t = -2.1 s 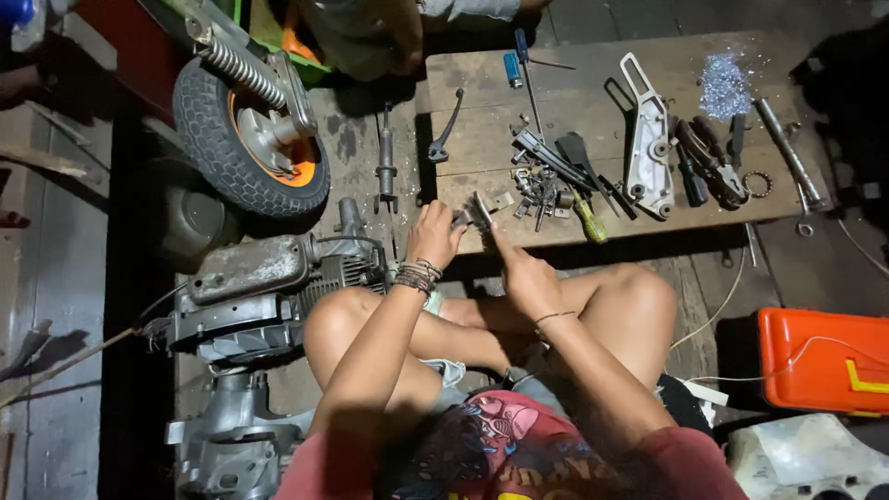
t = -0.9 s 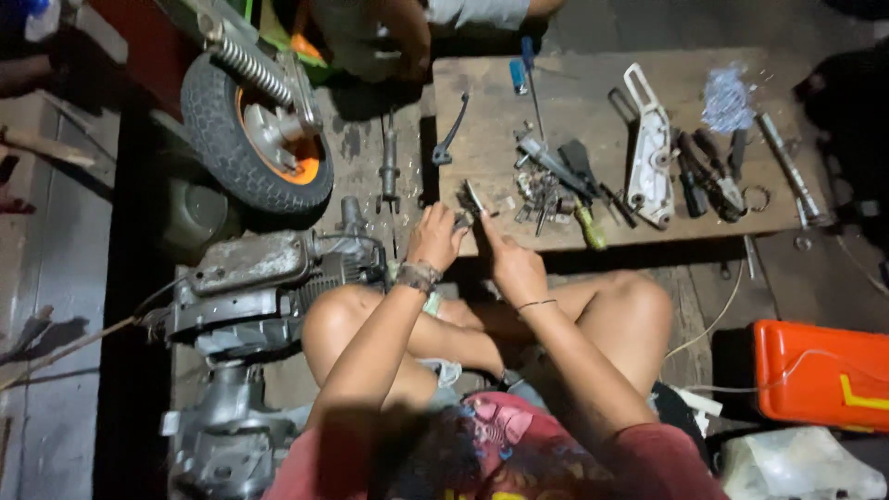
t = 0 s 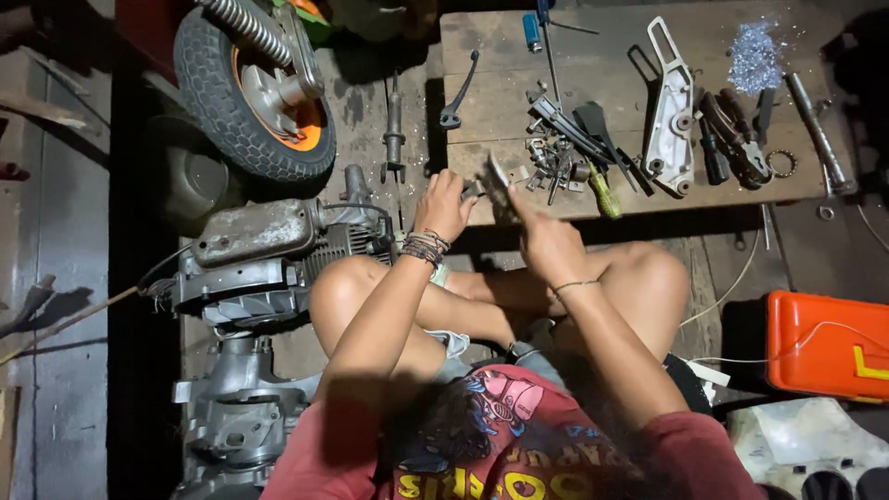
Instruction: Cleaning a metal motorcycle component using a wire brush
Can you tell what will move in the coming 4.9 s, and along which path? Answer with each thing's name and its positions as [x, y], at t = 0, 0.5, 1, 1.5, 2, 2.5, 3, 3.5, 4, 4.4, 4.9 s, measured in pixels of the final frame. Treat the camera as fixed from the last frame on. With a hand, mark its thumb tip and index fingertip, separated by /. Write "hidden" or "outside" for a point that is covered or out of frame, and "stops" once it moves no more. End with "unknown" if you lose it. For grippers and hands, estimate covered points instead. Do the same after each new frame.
wire brush: [500, 181] [490, 181] [480, 152] [488, 159] [499, 190] [480, 149] [501, 178] [489, 181] [490, 169] [518, 155] [497, 178]
right hand: [528, 234]/[511, 193] [519, 239]/[499, 195] [500, 209]/[486, 167] [517, 211]/[495, 172] [532, 242]/[509, 204] [499, 202]/[488, 160] [526, 240]/[513, 194] [515, 242]/[502, 200] [508, 224]/[498, 181] [533, 221]/[529, 171] [520, 238]/[507, 194]

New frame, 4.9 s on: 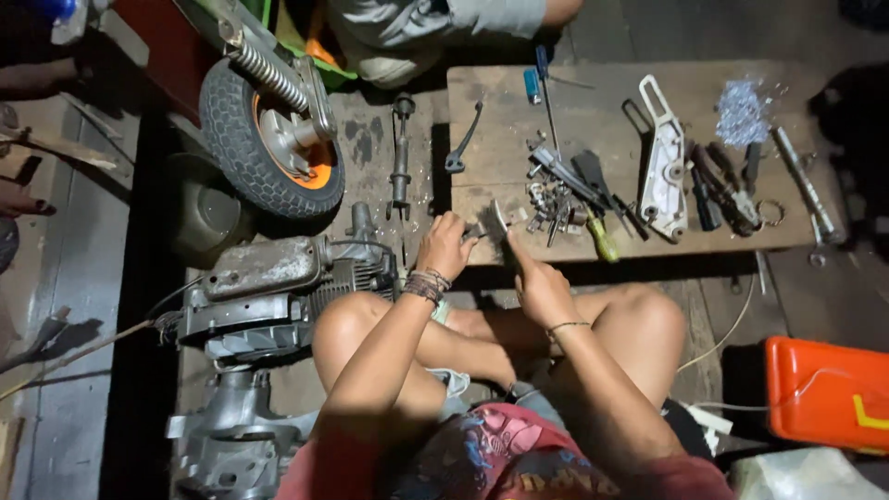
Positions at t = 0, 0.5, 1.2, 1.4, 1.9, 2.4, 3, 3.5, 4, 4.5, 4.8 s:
wire brush: [500, 221] [493, 218] [489, 220] [479, 210] [482, 211] [485, 212] [482, 211] [486, 215] [482, 216] [480, 215] [499, 230]
right hand: [521, 279]/[510, 236] [517, 275]/[502, 235] [514, 279]/[497, 236] [500, 264]/[485, 222] [503, 264]/[491, 223] [507, 269]/[495, 227] [503, 266]/[490, 226] [505, 270]/[492, 230] [508, 270]/[492, 230] [506, 267]/[490, 228] [522, 288]/[507, 244]

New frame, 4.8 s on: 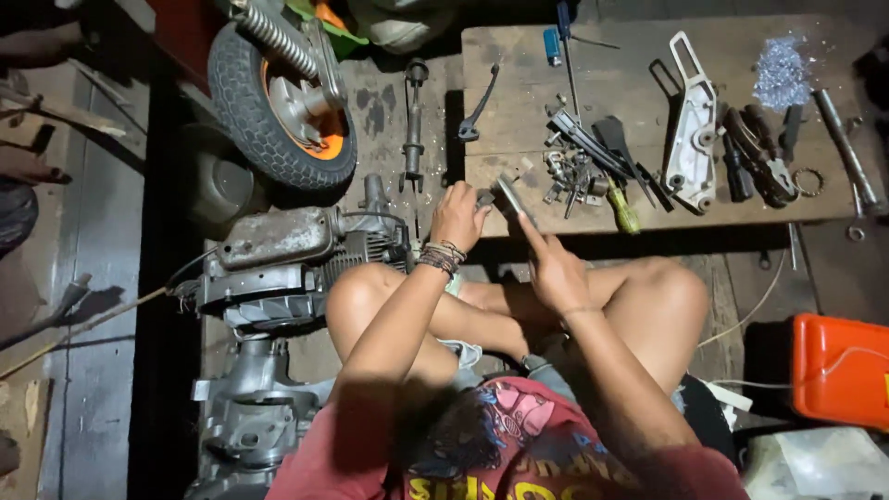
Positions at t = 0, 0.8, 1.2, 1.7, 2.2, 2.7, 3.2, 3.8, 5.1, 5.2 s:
wire brush: [513, 200] [555, 210] [504, 191] [502, 192] [497, 193] [495, 192] [492, 185] [554, 207] [509, 173] [529, 165]
left hand: [489, 212]/[474, 203] [485, 209]/[471, 199] [483, 204]/[470, 195] stops
right hand: [536, 260]/[521, 215] [554, 256]/[566, 215] [516, 245]/[514, 206] [523, 254]/[511, 211] [522, 254]/[510, 209] [521, 251]/[506, 205] [518, 246]/[504, 201] [551, 246]/[570, 203] [522, 219]/[517, 177] [538, 219]/[534, 176]

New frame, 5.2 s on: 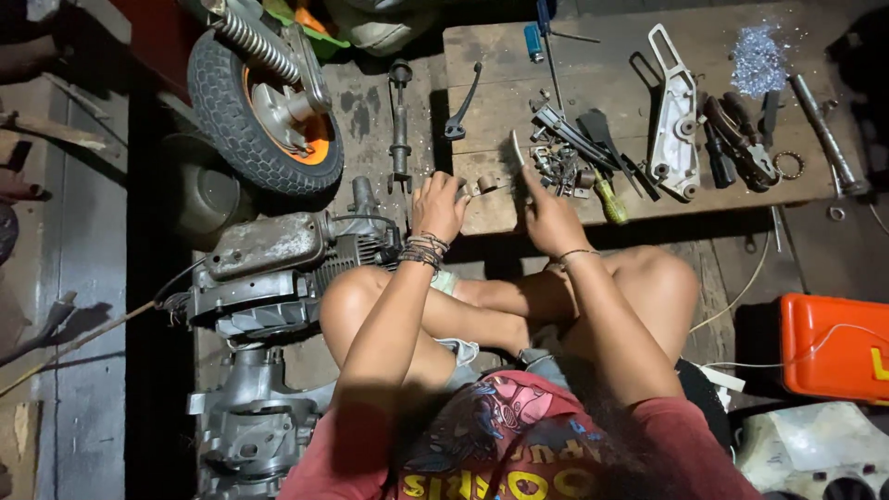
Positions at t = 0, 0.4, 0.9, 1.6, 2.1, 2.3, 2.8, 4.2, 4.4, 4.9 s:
wire brush: [518, 158] [498, 167] [496, 171] [497, 170] [501, 172] [488, 169] [515, 176] [487, 167] [500, 164] [484, 159]
small grey metal component: [468, 189] [455, 194] stops
left hand: [468, 199]/[463, 185] [465, 189]/[445, 185] [463, 190]/[445, 193] [462, 191]/[442, 194] [461, 189]/[443, 188] stops
right hand: [529, 212]/[523, 170] [508, 219]/[503, 172] [515, 221]/[507, 177] [513, 223]/[507, 177] [516, 222]/[508, 179] [501, 222]/[497, 174] [529, 216]/[527, 187] [509, 215]/[494, 173] [519, 213]/[506, 172] [506, 211]/[494, 167]

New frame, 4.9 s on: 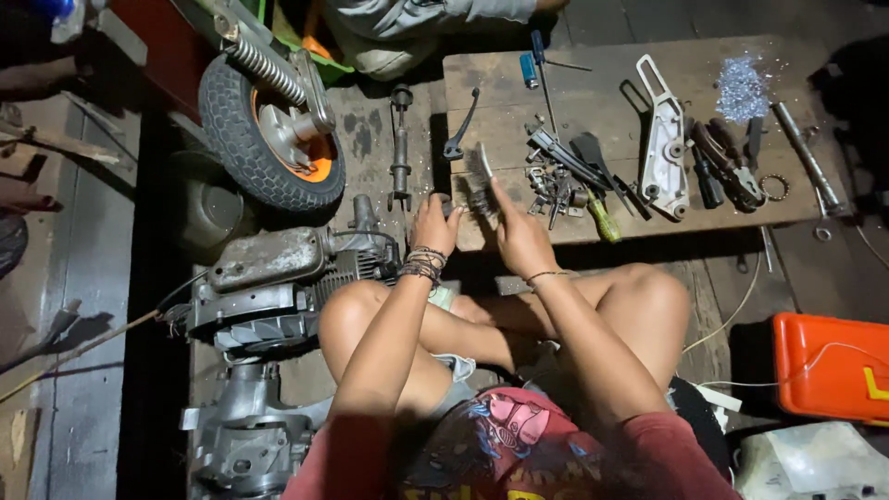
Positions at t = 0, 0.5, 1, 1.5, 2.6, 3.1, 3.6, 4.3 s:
wire brush: [482, 175] [472, 189] [488, 183] [497, 186] [485, 182] [498, 180] [493, 175] [485, 184]

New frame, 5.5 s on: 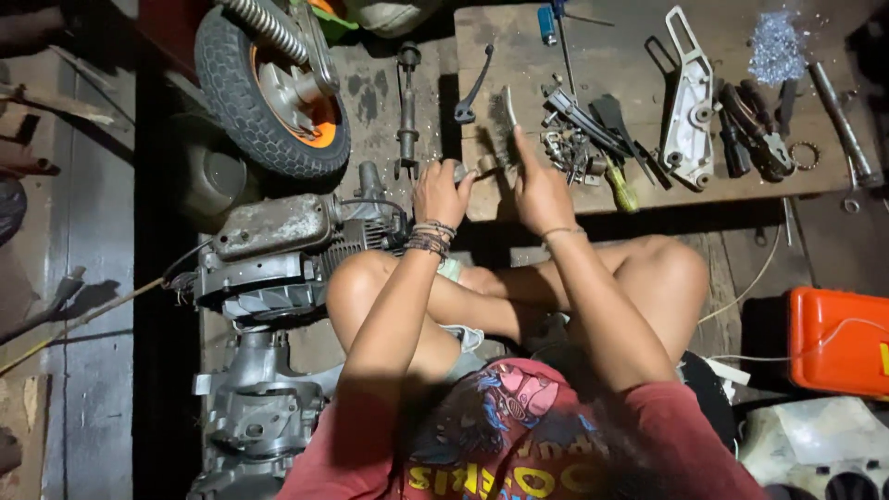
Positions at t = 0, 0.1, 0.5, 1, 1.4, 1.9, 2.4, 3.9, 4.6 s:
wire brush: [510, 122] [491, 137] [502, 146] [526, 142] [520, 142] [507, 155] [513, 148] [512, 161] [519, 160]
small grey metal component: [461, 172] [467, 171] [466, 174] [467, 176] [470, 178] stops
left hand: [475, 174]/[454, 171] [476, 177]/[456, 171] [477, 181]/[459, 168] [479, 186]/[464, 170] [476, 188]/[464, 171] [479, 188]/[466, 177] [479, 188]/[463, 182] [483, 193]/[470, 183] [480, 186]/[466, 177]
right hand: [521, 178]/[514, 129] [511, 190]/[499, 148] [517, 195]/[510, 151] [538, 193]/[533, 144] [528, 192]/[525, 149] [522, 211]/[514, 162] [527, 203]/[523, 154] [528, 210]/[520, 161] [530, 210]/[523, 168]

